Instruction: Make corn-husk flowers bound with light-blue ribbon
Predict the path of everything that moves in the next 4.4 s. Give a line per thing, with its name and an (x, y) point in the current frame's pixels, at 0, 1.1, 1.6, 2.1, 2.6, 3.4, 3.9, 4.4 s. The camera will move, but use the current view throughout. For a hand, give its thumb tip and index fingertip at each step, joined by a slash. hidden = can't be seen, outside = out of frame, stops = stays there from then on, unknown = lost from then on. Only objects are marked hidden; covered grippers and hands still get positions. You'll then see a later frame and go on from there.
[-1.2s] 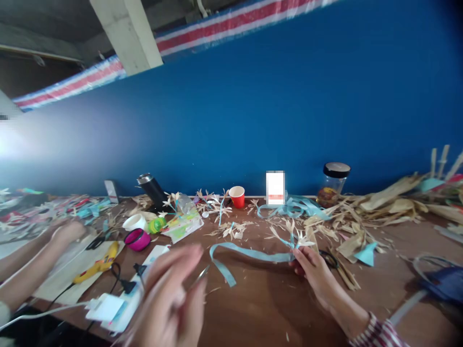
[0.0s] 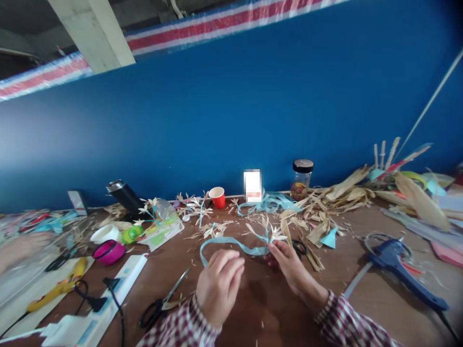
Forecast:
corn-husk flower sprig: (268, 237) (262, 239) (262, 242) (262, 241) (261, 239) (262, 243) stops
long light-blue ribbon strip: (230, 241) (219, 241) (221, 240) (222, 242) (222, 241) (228, 241) stops
right hand: (268, 243)/(269, 251) (264, 248)/(264, 254) (263, 250)/(264, 256) (264, 249)/(265, 255) (265, 248)/(262, 254) (263, 258)/(263, 260) stops

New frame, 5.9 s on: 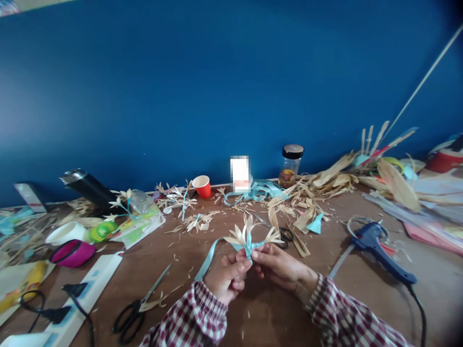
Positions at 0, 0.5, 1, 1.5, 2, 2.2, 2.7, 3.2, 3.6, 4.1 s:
long light-blue ribbon strip: (216, 244) (220, 241) (221, 240) (222, 240) (226, 245) (223, 246) (230, 245) (229, 245) (224, 245) (219, 242)
right hand: (254, 254)/(247, 262) (251, 256)/(245, 258) (249, 249)/(253, 254) (248, 249)/(252, 252) (255, 248)/(250, 258) (254, 253)/(252, 259) (255, 252)/(255, 256) (253, 252)/(252, 255) (251, 254)/(251, 254) (252, 253)/(247, 258)

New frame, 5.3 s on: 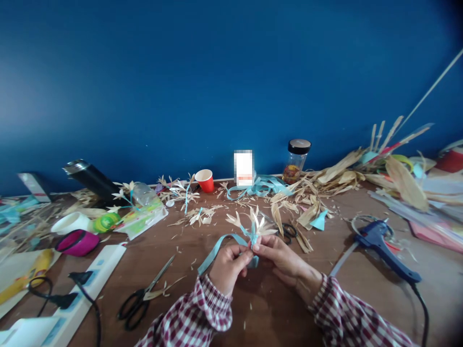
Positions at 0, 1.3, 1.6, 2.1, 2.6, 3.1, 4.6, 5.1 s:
corn-husk flower sprig: (253, 231) (252, 233) (256, 234) (250, 231) (256, 226) (255, 222) (251, 228) (249, 246)
long light-blue ribbon strip: (224, 237) (224, 236) (224, 234) (223, 234) (224, 236) (228, 240) (204, 242) (201, 247)
left hand: (255, 250)/(251, 263) (254, 255)/(252, 262) (254, 253)/(256, 258) (252, 248)/(252, 260) (244, 253)/(247, 257) (218, 237)/(221, 239) (251, 239)/(250, 239) (250, 246)/(254, 251)
right hand: (255, 247)/(253, 253) (254, 252)/(254, 253) (254, 250)/(258, 254) (252, 245)/(253, 251) (254, 238)/(258, 247) (256, 239)/(260, 244) (255, 246)/(254, 250) (252, 257)/(254, 260)

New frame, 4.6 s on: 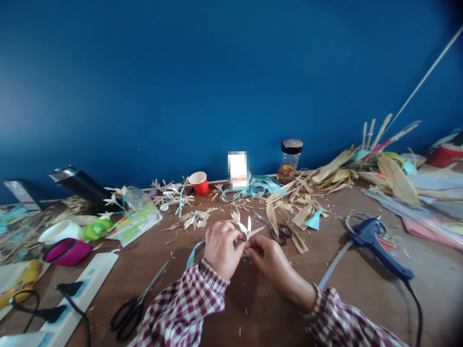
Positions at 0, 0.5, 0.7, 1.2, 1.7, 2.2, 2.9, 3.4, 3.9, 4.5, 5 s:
corn-husk flower sprig: (245, 230) (243, 249) (243, 248) (255, 225) (252, 228) (249, 228) (248, 230) (248, 231) (243, 237) stops
long light-blue ribbon strip: (197, 247) (194, 253) (193, 252) (192, 256) (193, 254) (191, 253) (190, 254) (191, 256) (192, 253) (193, 259) (194, 258)
left hand: (246, 242)/(244, 242) (244, 250)/(248, 255) (243, 250)/(248, 249) (243, 243)/(248, 236) (248, 240)/(251, 242) (246, 244)/(247, 242) (242, 238)/(245, 255) (246, 249)/(246, 256) (245, 257)/(246, 255) (248, 252)/(244, 260) (250, 252)/(248, 255)
right hand: (249, 249)/(249, 254) (246, 260)/(248, 264) (245, 259)/(247, 262) (253, 235)/(260, 242) (251, 235)/(258, 245) (248, 239)/(254, 243) (246, 242)/(251, 245) (247, 242)/(251, 245) (245, 248)/(247, 256) (246, 248)/(249, 253) (248, 246)/(249, 250)

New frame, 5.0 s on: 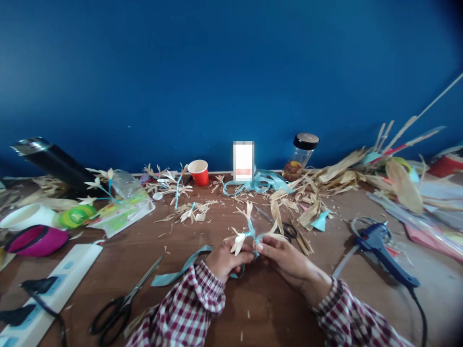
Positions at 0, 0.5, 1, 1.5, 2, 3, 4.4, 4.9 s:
corn-husk flower sprig: (252, 234) (252, 239) (249, 234) (250, 229) (250, 231) (242, 225) (236, 233) (238, 235)
long light-blue ribbon strip: (193, 257) (193, 261) (193, 260) (194, 262) (193, 263) (191, 263) (186, 263) (169, 254)
left hand: (257, 254)/(253, 255) (257, 260)/(256, 257) (257, 249)/(250, 253) (254, 245)/(247, 251) (256, 249)/(250, 254) (246, 240)/(245, 247) (235, 256)/(234, 257) (218, 257)/(222, 257)
right hand: (256, 247)/(255, 251) (256, 252)/(255, 256) (256, 242)/(254, 248) (256, 241)/(254, 245) (255, 240)/(257, 250) (250, 243)/(248, 245) (244, 245)/(245, 253) (244, 246)/(246, 255)

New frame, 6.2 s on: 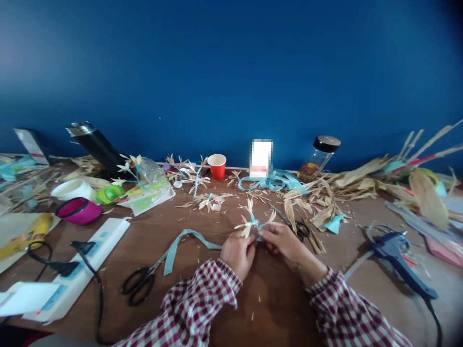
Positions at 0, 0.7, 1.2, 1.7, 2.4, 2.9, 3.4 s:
corn-husk flower sprig: (255, 225) (256, 225) (253, 221) (253, 229) (251, 228) (246, 221) (246, 223)
long light-blue ribbon strip: (197, 235) (197, 226) (200, 226) (201, 224) (199, 225) stops
left hand: (253, 242)/(257, 242) (259, 237)/(253, 245) (256, 235)/(252, 242) (261, 245)/(256, 248) (258, 240)/(252, 249) (251, 231)/(248, 235) (252, 231)/(248, 234)

